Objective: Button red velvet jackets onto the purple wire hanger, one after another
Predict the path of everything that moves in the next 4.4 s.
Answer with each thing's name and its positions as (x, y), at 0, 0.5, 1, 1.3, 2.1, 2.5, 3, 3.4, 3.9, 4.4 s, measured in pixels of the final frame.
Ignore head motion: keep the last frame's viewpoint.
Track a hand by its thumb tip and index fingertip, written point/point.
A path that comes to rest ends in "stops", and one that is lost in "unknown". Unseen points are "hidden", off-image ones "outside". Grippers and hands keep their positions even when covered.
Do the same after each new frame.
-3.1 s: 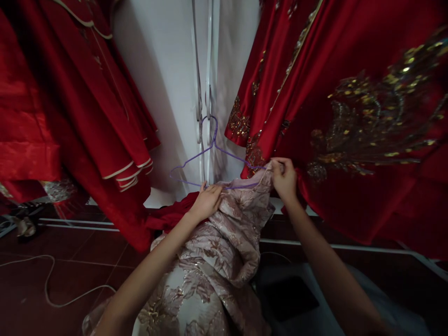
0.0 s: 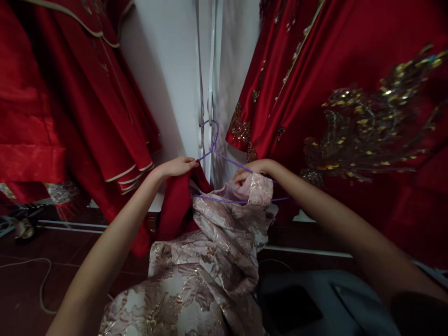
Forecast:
red velvet jacket: (178, 198) (176, 195) (206, 178) (211, 181) (219, 186) (215, 190) (216, 192) (215, 189) (215, 188) (216, 192)
left hand: (198, 165)/(194, 172) (190, 165)/(192, 168) (187, 169)/(180, 176) (188, 173)/(182, 179) (176, 188)/(172, 188) (213, 207)/(214, 195) (212, 207)/(213, 205) (214, 206)/(216, 205) (216, 204)/(219, 203) (174, 223)/(172, 213)
right hand: (232, 186)/(240, 189) (211, 192)/(209, 187) (266, 162)/(260, 158) (271, 186)/(278, 182) (219, 196)/(223, 192) (214, 204)/(216, 198) (220, 205)/(218, 199) (221, 202)/(217, 194) (218, 202)/(217, 189) (223, 225)/(228, 218)

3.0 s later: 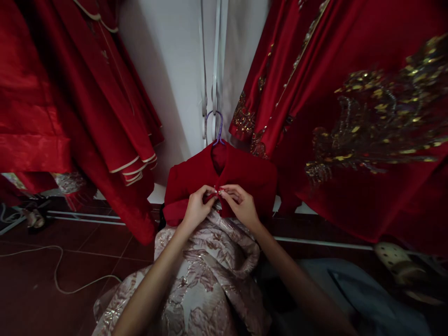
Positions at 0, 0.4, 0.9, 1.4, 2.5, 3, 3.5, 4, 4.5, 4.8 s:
red velvet jacket: (221, 182) (220, 179) (220, 178) (220, 183) (221, 190) stops
left hand: (217, 197)/(217, 195) (218, 196)/(220, 195) (221, 193)/(224, 193) (179, 213)/(176, 203) (224, 240)/(229, 225) (201, 209)/(198, 202) (201, 210)/(199, 200) (198, 205)/(195, 199) stops
right hand: (225, 195)/(222, 189) (226, 192)/(222, 184) (223, 192)/(221, 180) (227, 215)/(231, 209) (206, 200)/(212, 206) (210, 217)/(208, 209) (210, 203)/(210, 199) (201, 200)/(200, 196) stops

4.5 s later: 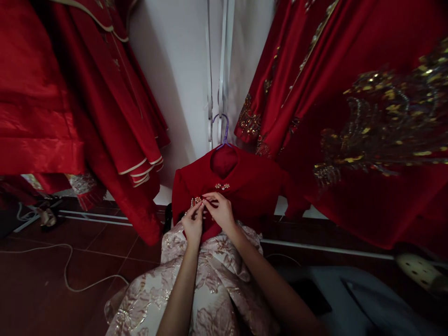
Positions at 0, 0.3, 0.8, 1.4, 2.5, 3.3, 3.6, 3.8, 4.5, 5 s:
left hand: (204, 208)/(201, 203) (203, 208)/(201, 202) (204, 214)/(203, 207) (219, 225)/(223, 221) (219, 226)/(218, 224) (219, 226)/(219, 224) (220, 225)/(219, 223) (218, 224)/(217, 221) (218, 225)/(218, 223) (212, 229)/(214, 225)
right hand: (207, 202)/(204, 197) (208, 204)/(205, 197) (221, 206)/(221, 200) (238, 225)/(236, 225) (222, 216)/(219, 214) (222, 217)/(220, 217) (225, 217)/(223, 216) (224, 218)/(222, 217) (221, 220)/(220, 217) (239, 221)/(237, 206)

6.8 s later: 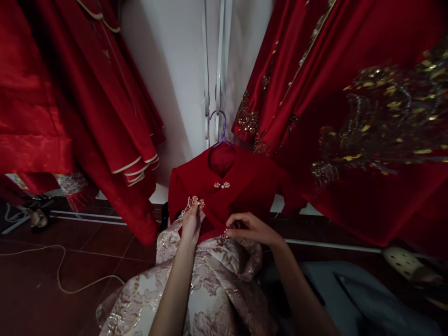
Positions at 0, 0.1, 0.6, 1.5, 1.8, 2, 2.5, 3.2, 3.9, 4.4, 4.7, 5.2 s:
pink floral brocade dress: (203, 285) (203, 285) (203, 285) (203, 285) (203, 285) (203, 285) (203, 285) (203, 285) (219, 253) (216, 255) stops
red velvet jacket: (222, 193) (221, 193) (222, 194) (227, 194) (228, 193) (227, 192) (229, 192) (229, 166) (186, 214) stops
left hand: (198, 201)/(202, 201) (198, 202)/(202, 202) (200, 204)/(200, 202) (225, 189)/(225, 186) (226, 188)/(226, 186) (226, 187)/(227, 187) (227, 186)/(227, 187) (176, 167)/(176, 161) (181, 166)/(186, 163) (177, 178)/(176, 179) (188, 185)/(189, 186) (219, 192)/(222, 193)
right hand: (229, 235)/(228, 232) (227, 237)/(226, 235) (222, 238)/(222, 236) (229, 240)/(229, 238) (229, 240)/(229, 237) (229, 239)/(229, 237) (228, 239)/(230, 236) (240, 165)/(253, 165) (268, 167)/(263, 170) (289, 171)/(285, 170) (276, 194)/(271, 193) (300, 164)/(295, 163)

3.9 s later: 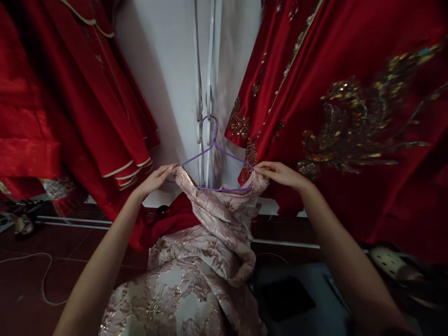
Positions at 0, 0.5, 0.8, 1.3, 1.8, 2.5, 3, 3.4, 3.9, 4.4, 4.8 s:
red velvet jacket: (173, 219) (173, 219) (173, 219) (173, 219) (173, 219) (173, 219) (173, 219) (173, 219) (172, 218) (170, 204) (169, 210)
left hand: (172, 170)/(177, 167) (168, 182)/(167, 183) (179, 189)/(180, 190) (209, 195)/(213, 196) (211, 195)/(212, 197) (171, 186)/(172, 188) (169, 185)/(170, 183) (182, 171)/(184, 168) (172, 212)/(172, 213) (185, 151)/(185, 156) (182, 165)/(180, 168)
right hand: (256, 171)/(252, 174) (277, 175)/(273, 174) (263, 197)/(259, 197) (286, 168)/(282, 167) (284, 163)/(278, 162) (258, 158)/(256, 158) (258, 158)/(255, 158) (253, 163)/(251, 162) (252, 162)/(250, 162) (252, 168)/(250, 168) (248, 174)/(247, 173)

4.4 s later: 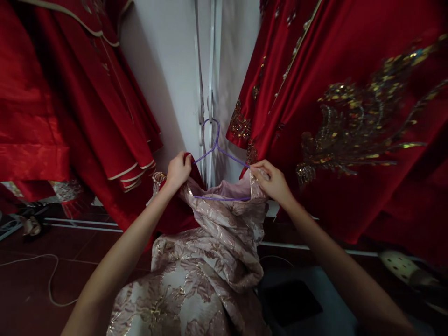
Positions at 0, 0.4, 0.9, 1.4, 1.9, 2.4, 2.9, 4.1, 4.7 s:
red velvet jacket: (176, 203) (175, 210) (180, 199) (181, 189) (190, 180) (209, 178) (210, 180) (215, 183) (201, 195)
left hand: (188, 154)/(188, 158) (185, 168)/(184, 170) (194, 162)/(192, 169) (189, 161)/(187, 164) (186, 161)/(184, 165) (193, 168)/(191, 173) (191, 171)/(189, 173) (211, 206)/(214, 203) (203, 207)/(205, 202)
right hand: (254, 169)/(252, 169) (251, 176)/(250, 174) (235, 174)/(243, 178) (215, 190)/(206, 189) (236, 163)/(232, 157) (279, 185)/(277, 182) (216, 199)/(220, 197) (218, 202)/(220, 197) (211, 202)/(211, 196)

